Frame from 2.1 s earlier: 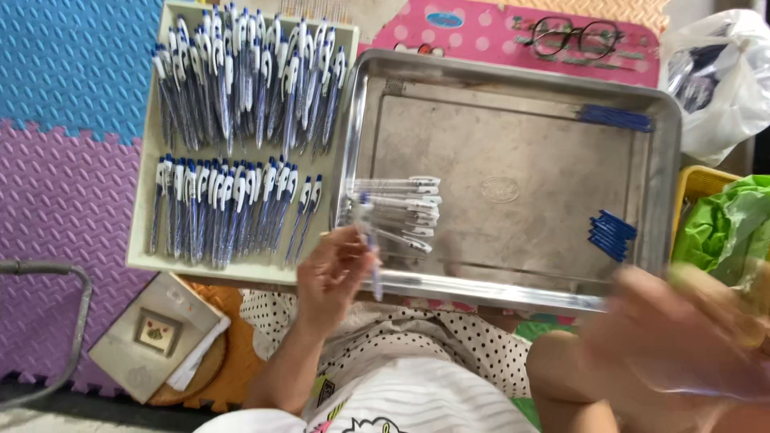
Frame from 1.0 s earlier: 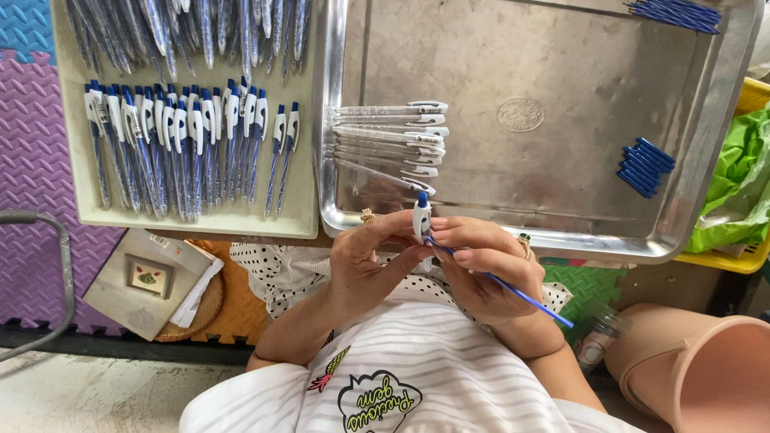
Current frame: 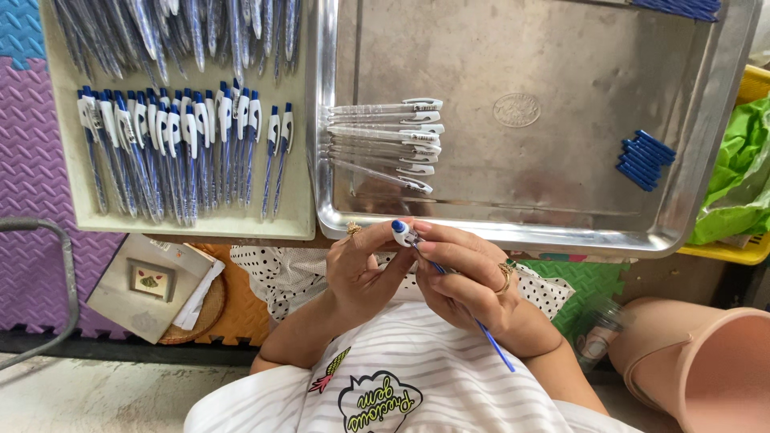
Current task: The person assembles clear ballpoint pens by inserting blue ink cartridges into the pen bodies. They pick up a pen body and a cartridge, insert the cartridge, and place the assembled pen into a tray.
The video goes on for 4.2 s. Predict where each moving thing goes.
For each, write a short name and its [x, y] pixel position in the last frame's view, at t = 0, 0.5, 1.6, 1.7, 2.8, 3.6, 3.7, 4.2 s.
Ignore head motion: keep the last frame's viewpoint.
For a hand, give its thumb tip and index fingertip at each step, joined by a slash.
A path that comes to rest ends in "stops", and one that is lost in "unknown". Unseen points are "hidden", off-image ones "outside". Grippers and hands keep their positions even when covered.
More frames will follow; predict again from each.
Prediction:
clear pen with white clip: [405, 238] [422, 224] [432, 262] [429, 255] [450, 245] [371, 223] [350, 219] [427, 201]
thin blue ink cartridge: [469, 310] [557, 236] [640, 212] [663, 206] [506, 236] [502, 219] [513, 219] [536, 218]
blue pen push button: [398, 226] [444, 178] [572, 161] [614, 159] [625, 187] stops
thin blue ink cartridge: hidden hidden hidden hidden hidden [452, 207] [452, 208] [474, 203]
left hand: [417, 246]/[403, 225] [422, 246]/[421, 210] [429, 272]/[438, 238] [422, 267]/[430, 234] [436, 267]/[443, 234] [362, 235]/[367, 218] [330, 231]/[337, 212] [437, 209]/[443, 200]
right hand: [412, 256]/[430, 280] [524, 234]/[518, 230] [602, 173]/[608, 167] [622, 173]/[632, 168] [470, 241]/[474, 203] [485, 205]/[476, 194] [497, 204]/[488, 193] [513, 201]/[509, 189]

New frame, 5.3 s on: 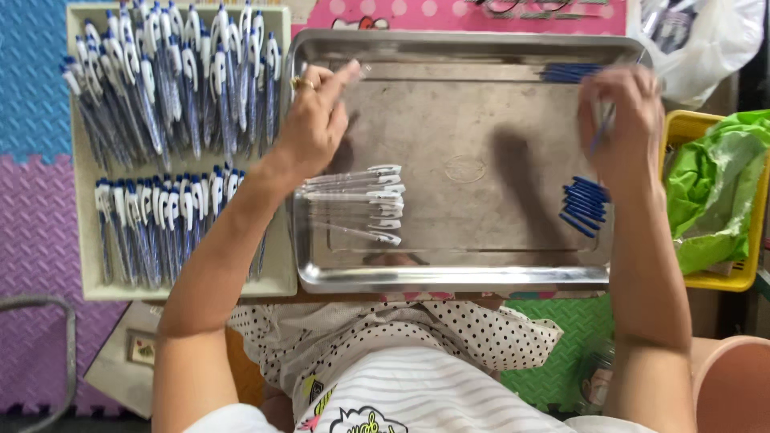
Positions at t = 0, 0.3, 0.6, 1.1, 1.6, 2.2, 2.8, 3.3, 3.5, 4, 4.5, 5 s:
clear pen with white clip: [382, 234] [381, 231] [325, 262] [351, 243] [349, 245] [356, 238] stops
clear pen with white clip: [257, 224] [257, 224] [257, 224] [257, 224] [255, 214] [238, 230] [366, 285] [382, 291] [380, 292] [376, 299] [375, 284] [401, 307]
thin blue ink cartridge: [602, 130] [540, 170] [485, 207] [406, 259] [389, 258] [416, 246] [489, 252] [462, 313] [442, 335] [424, 355] [446, 336] [468, 278]
blue pen push button: [260, 183] [260, 183] [260, 183] [260, 183] [256, 182] [228, 200] [346, 250] [362, 259] [358, 264] [349, 283] [346, 255] [389, 266]
left hand: [344, 102]/[355, 62] [364, 229]/[379, 221] [339, 265]/[330, 258] [249, 265]/[223, 245] [269, 234]/[259, 222] [254, 243]/[246, 233] [379, 305]/[376, 282] [395, 314]/[387, 289] [394, 313]/[385, 290] [387, 306]/[377, 291] [388, 299]/[381, 284] [406, 319]/[410, 301]
right hand: [591, 101]/[589, 94] [583, 428]/[544, 428] [424, 362]/[401, 376] [382, 249]/[380, 239] [368, 239]/[372, 232] [416, 233]/[404, 230] [469, 263]/[482, 243] [400, 309]/[420, 308] [385, 305]/[393, 312] [379, 310]/[378, 318] [401, 311]/[392, 310] [421, 260]/[424, 259]

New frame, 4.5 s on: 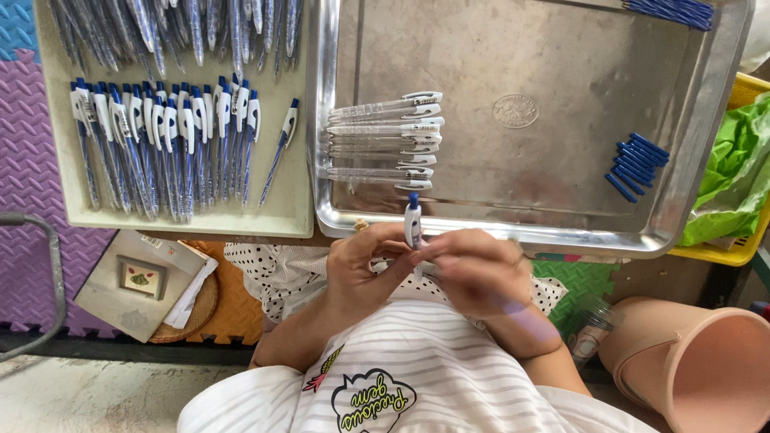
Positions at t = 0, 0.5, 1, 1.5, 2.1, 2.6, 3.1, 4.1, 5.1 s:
clear pen with white clip: [414, 235] [443, 262] [442, 272] [425, 247] [438, 250] [422, 222] [381, 211] [373, 213] [387, 188]
thin blue ink cartridge: [499, 301] [524, 237] [577, 232] [643, 242] [564, 257] [514, 224] [504, 226] [544, 220] [530, 207]
blue pen push button: [414, 200] [471, 218] [507, 217] [618, 183] [583, 211] stops
thin blue ink cartridge: hidden hidden hidden hidden hidden hidden [441, 207] [516, 171] [484, 179]
left hand: [424, 252]/[419, 235] [441, 275]/[447, 256] [441, 285]/[452, 263] [422, 257]/[427, 236] [439, 263]/[443, 241] [402, 243]/[419, 212] [376, 222]/[378, 203] [362, 224]/[364, 212] [363, 192]/[368, 190]
right hand: [445, 268]/[437, 267] [472, 212]/[471, 211] [548, 199]/[519, 196] [631, 198]/[636, 192] [539, 222]/[526, 201] [479, 204]/[469, 194] [464, 210]/[460, 201] [510, 195]/[503, 192] [489, 191]/[489, 181]

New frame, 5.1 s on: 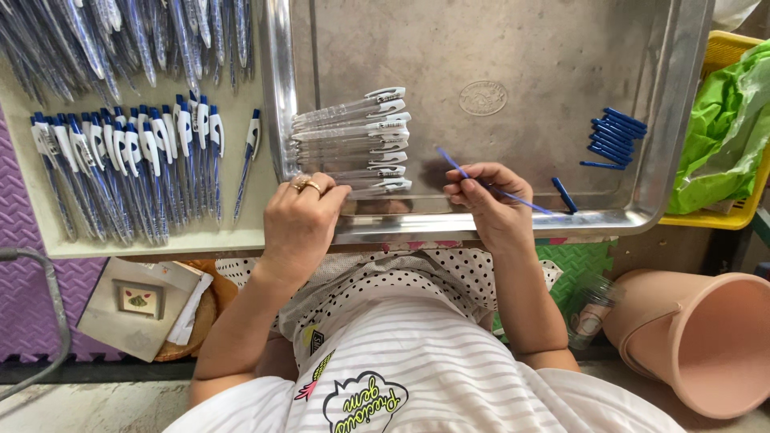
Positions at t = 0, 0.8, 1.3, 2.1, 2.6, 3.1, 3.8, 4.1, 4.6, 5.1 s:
clear pen with white clip: [361, 190] [357, 195] [357, 195] [357, 195] [369, 210] [358, 197] stops
clear pen with white clip: [247, 164] [247, 164] [247, 164] [247, 164] [247, 164] [247, 164] [251, 153] [247, 157] [337, 241] [360, 260]
thin blue ink cartridge: [508, 195] [471, 230] [680, 35] [586, 228] [606, 213] [612, 208] [613, 214] [569, 209] [470, 196] [471, 255]
blue pen push button: [563, 195] [563, 195] [563, 195] [569, 193] [591, 170] stops
blue pen push button: [256, 114] [256, 114] [256, 114] [256, 114] [256, 114] [256, 114] [261, 114] [258, 115] [337, 190] [364, 214]
thin blue ink cartridge: [460, 171] [427, 173] outside hidden hidden hidden hidden hidden hidden hidden
left hand: [339, 197]/[343, 194] [416, 203]/[415, 204] outside [337, 15]/[329, 14] [350, 216]/[356, 233] [339, 194]/[347, 197] [262, 161]/[250, 144] [251, 163]/[241, 136] [338, 251]/[338, 214] [372, 275]/[363, 223]
right hand: [466, 183]/[465, 172] [429, 197]/[426, 186] outside [558, 202]/[566, 186] [603, 178]/[608, 173] [602, 175]/[615, 176] [609, 173]/[617, 174] [438, 178]/[438, 153] [480, 185]/[437, 208] [411, 254]/[423, 257]

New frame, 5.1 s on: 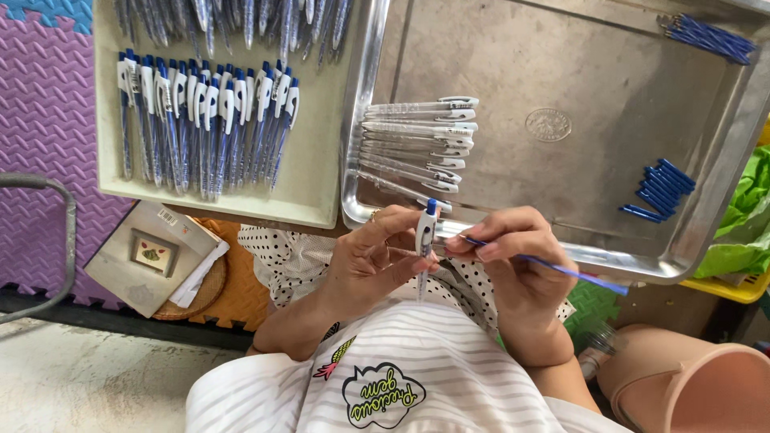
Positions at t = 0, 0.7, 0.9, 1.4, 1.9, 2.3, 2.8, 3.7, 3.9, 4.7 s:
clear pen with white clip: [425, 248] [426, 241] [424, 242] [426, 235] [430, 239] [456, 264] [455, 297] [453, 376] [453, 369] [459, 352]
thin blue ink cartridge: [541, 262] [494, 313] [488, 324] [469, 324] [568, 255] [533, 225] [537, 247] [597, 363] [594, 347] [600, 368]
blue pen push button: [432, 206] [429, 217] [424, 224] [427, 220] [433, 194] [479, 225] [490, 260] [514, 334] [516, 329] [520, 342]
left hand: [430, 265]/[431, 214] [429, 264]/[425, 217] [428, 260]/[421, 217] [428, 246]/[419, 216] [436, 256]/[432, 207] [452, 277]/[462, 237] [452, 302]/[469, 264] [450, 354]/[475, 320] [451, 352]/[476, 319] [453, 345]/[480, 318]
right hand: [481, 251]/[489, 257] [433, 259]/[441, 268] [434, 261]/[437, 272] [431, 257]/[431, 270] [532, 239]/[497, 217] [476, 221]/[477, 222] [481, 247]/[485, 248] [532, 334]/[513, 324] [526, 332]/[516, 320] [531, 337]/[529, 343]

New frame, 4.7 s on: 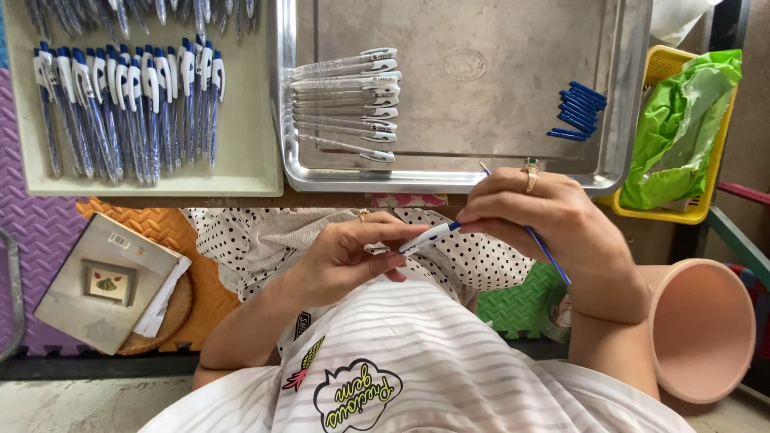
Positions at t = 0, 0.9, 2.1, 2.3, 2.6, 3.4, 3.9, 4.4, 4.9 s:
clear pen with white clip: [403, 249] [404, 252] [395, 229] [408, 231] [404, 203] [348, 181] [338, 169] [327, 148] [367, 141]
thin blue ink cartridge: [528, 226] [551, 221] [585, 160] [508, 237] [474, 198] [475, 199] [478, 198] [490, 188] [530, 116]
blue pen push button: [456, 225] [472, 224] [592, 74] stops
thin blue ink cartridge: hidden hidden hidden hidden hidden [415, 185] [417, 179] [433, 163] [479, 86]
left hand: [405, 260]/[425, 227] [400, 267]/[426, 232] [394, 236]/[399, 204] [404, 242]/[407, 215] [295, 212]/[385, 197] [314, 185]/[312, 170] [292, 166]/[292, 154] [283, 146]/[283, 134] [345, 148]/[334, 139]
right hand: [465, 217]/[464, 224] [485, 227]/[477, 211] [564, 141]/[573, 136] [463, 214]/[465, 187] [446, 182]/[434, 169] [448, 188]/[441, 173] [452, 185]/[447, 171] [464, 165]/[457, 155] [502, 90]/[495, 85]

